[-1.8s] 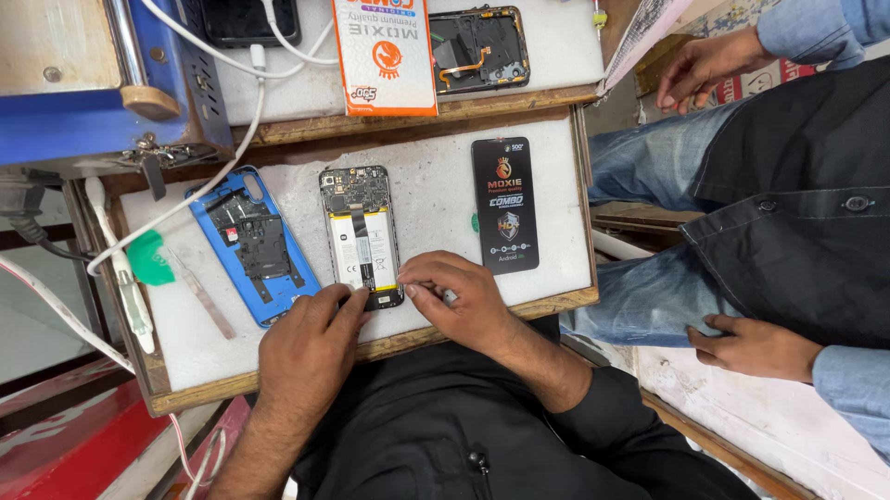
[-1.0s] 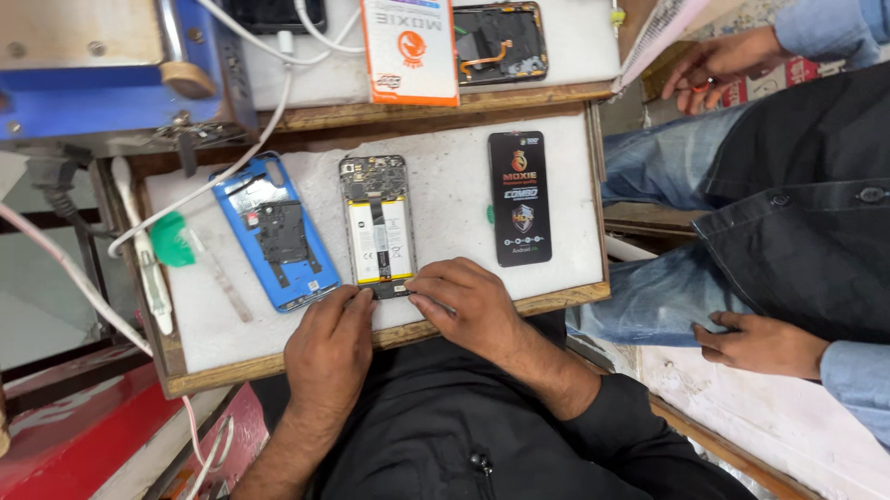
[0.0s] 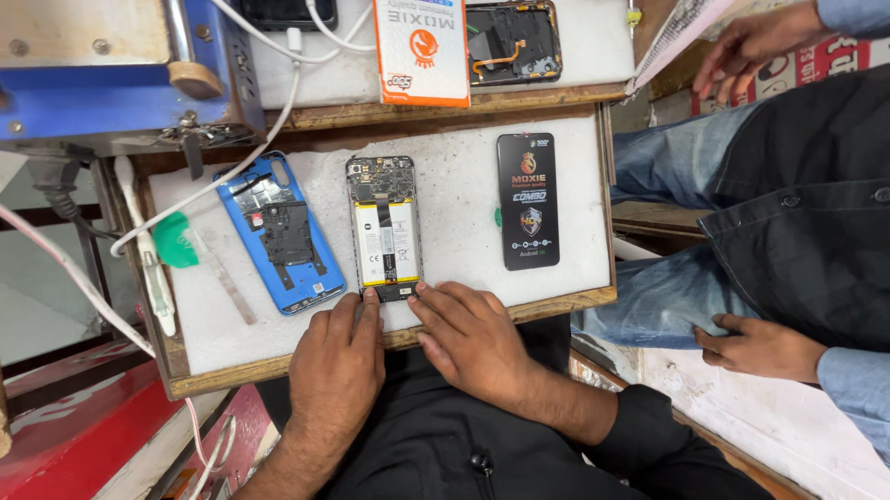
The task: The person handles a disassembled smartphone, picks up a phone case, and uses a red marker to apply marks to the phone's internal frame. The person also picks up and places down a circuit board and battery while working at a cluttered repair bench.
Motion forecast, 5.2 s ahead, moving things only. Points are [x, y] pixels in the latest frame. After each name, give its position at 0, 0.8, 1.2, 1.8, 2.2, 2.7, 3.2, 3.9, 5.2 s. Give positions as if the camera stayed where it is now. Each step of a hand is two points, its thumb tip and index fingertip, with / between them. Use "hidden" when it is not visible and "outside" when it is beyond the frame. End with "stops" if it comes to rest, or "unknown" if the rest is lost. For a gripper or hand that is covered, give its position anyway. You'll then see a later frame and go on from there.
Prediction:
black plastic motherboard cover: [288, 235] [288, 235] [288, 235] [288, 235] [288, 235] [288, 235] [291, 233] [256, 256] hidden
left hand: [372, 331]/[368, 293] [377, 331]/[381, 293] [377, 332]/[376, 299] [376, 329]/[378, 299] [380, 331]/[378, 300] [386, 335]/[376, 303] [293, 267]/[284, 205] [254, 252]/[240, 224] [344, 236]/[357, 187]
right hand: [423, 339]/[413, 300] [408, 363]/[403, 297] [407, 377]/[401, 309] [415, 376]/[406, 309] [413, 373]/[406, 310] [413, 372]/[406, 310] [412, 330]/[409, 296] [404, 246]/[405, 194] [417, 220]/[412, 188]

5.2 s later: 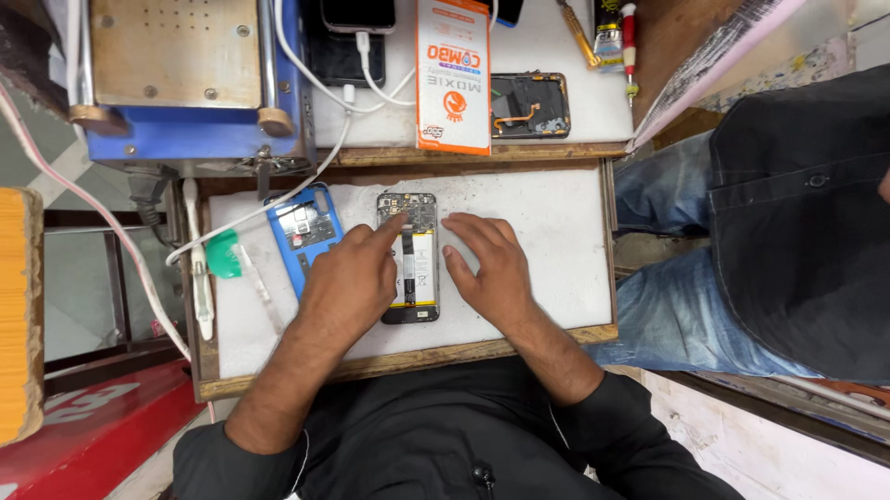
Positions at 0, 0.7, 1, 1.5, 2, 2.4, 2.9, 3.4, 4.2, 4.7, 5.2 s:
phone with black Moxie screen film: [865, 148] [865, 148] [865, 148] [865, 148] [865, 148] [793, 139] [700, 216] [541, 223] [538, 231] [548, 232] [547, 244]
left hand: [384, 258]/[398, 217] [403, 263]/[410, 216] [404, 264]/[410, 218] [405, 262]/[409, 220] [411, 254]/[412, 210] [416, 251]/[405, 213] [499, 284]/[504, 241] [562, 290]/[528, 198] [559, 294]/[527, 204] [542, 283]/[527, 220] [567, 300]/[545, 226]
right hand: [448, 249]/[446, 221] [439, 251]/[443, 219] [436, 253]/[442, 222] [440, 257]/[446, 221] [817, 206]/outside [814, 170]/[870, 105] [737, 220]/[748, 195] [605, 229]/[580, 204] [573, 243]/[564, 215] [595, 233]/[574, 211] [598, 272]/[582, 236]

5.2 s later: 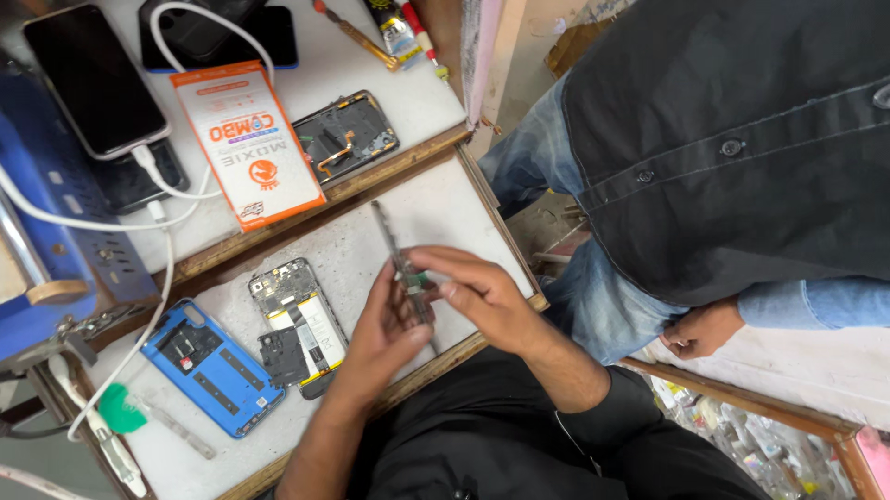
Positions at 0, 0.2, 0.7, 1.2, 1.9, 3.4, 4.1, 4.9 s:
phone with black Moxie screen film: [406, 278] [383, 299] [401, 284] [408, 258] [410, 263] [409, 271] stops
left hand: [431, 331]/[401, 258] [356, 354]/[417, 280] [414, 342]/[393, 267] [363, 368]/[343, 326] [410, 349]/[352, 298] [440, 324]/[385, 257] stops
right hand: [449, 291]/[423, 262] [454, 294]/[430, 276] [436, 282]/[418, 260] [427, 259]/[413, 236] [431, 276]/[433, 233] [439, 265]/[425, 241] stops

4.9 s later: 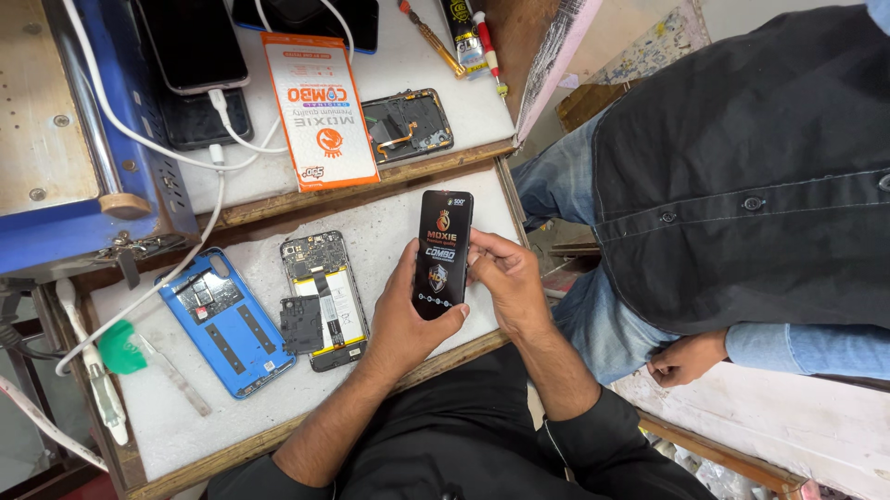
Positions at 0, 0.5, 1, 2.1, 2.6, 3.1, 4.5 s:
left hand: [464, 310]/[414, 240] [465, 309]/[412, 239] [468, 308]/[419, 236] [473, 307]/[412, 238] [474, 307]/[411, 239] [477, 309]/[411, 239] [243, 410]/[225, 380]
right hand: [470, 256]/[462, 232] [470, 252]/[459, 228] [469, 255]/[458, 229] [476, 254]/[464, 231] [475, 253]/[461, 232] [478, 255]/[464, 233] [486, 252]/[483, 227]

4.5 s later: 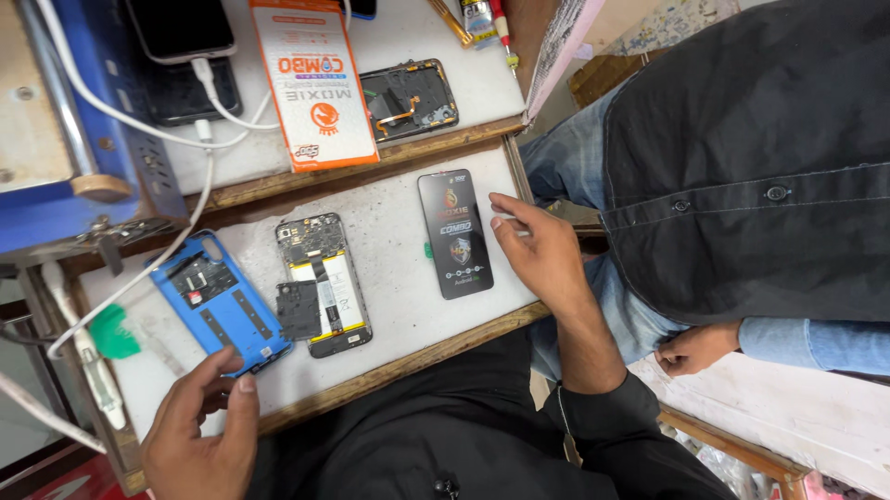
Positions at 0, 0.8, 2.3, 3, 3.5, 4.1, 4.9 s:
disassembled smartphone with exposed battery: [324, 285] [324, 285] [324, 285] [331, 292] [330, 300] [342, 306] [340, 310]
black plastic motherboard cover: [299, 310] [254, 325] hidden [225, 370] stops
left hand: [247, 379]/[228, 349] [252, 328]/[231, 298] [270, 277]/[250, 249] [317, 265]/[298, 232] [330, 289]/[297, 254] [346, 306]/[310, 276] [342, 301]/[306, 271]
right hand: [497, 225]/[495, 199] [383, 361]/[364, 352] [353, 367]/[339, 334] [369, 312]/[363, 262] [367, 289]/[353, 271] [377, 299]/[368, 284] [373, 299]/[372, 287]

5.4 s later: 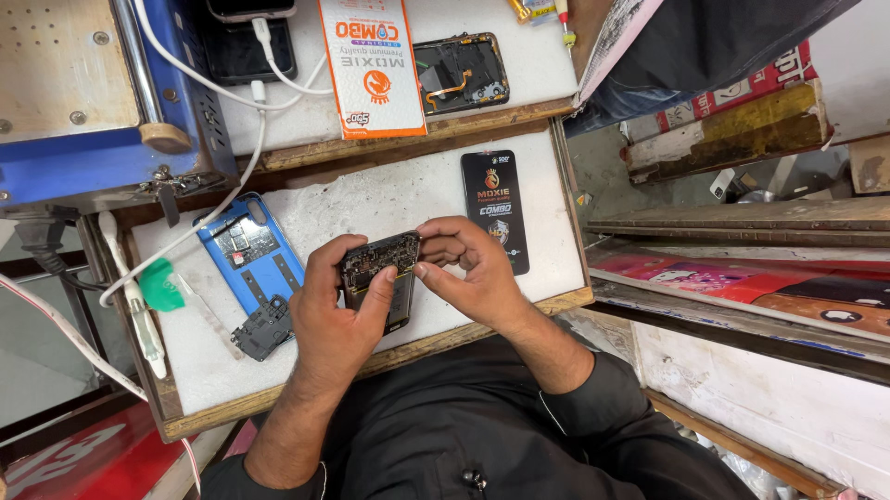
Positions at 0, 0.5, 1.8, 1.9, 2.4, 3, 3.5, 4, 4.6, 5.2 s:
disassembled smartphone with exposed battery: [378, 281] [387, 281] [367, 263] [369, 263] [376, 261] [379, 263] [381, 273] [382, 275] [396, 277] [392, 278]
left hand: [390, 272]/[359, 240] [399, 277]/[366, 246] [389, 244]/[343, 187] [392, 243]/[346, 185] [399, 239]/[356, 191] [399, 238]/[361, 198] [391, 259]/[366, 220] [392, 256]/[367, 219] [408, 270]/[386, 236] [295, 286]/[258, 246]
right hand: [420, 270]/[421, 232] [426, 273]/[423, 244] [399, 267]/[395, 211] [399, 267]/[395, 211] [406, 267]/[402, 212] [404, 266]/[399, 210] [426, 261]/[431, 234] [418, 260]/[419, 246] [431, 269]/[422, 245] [405, 234]/[394, 228]

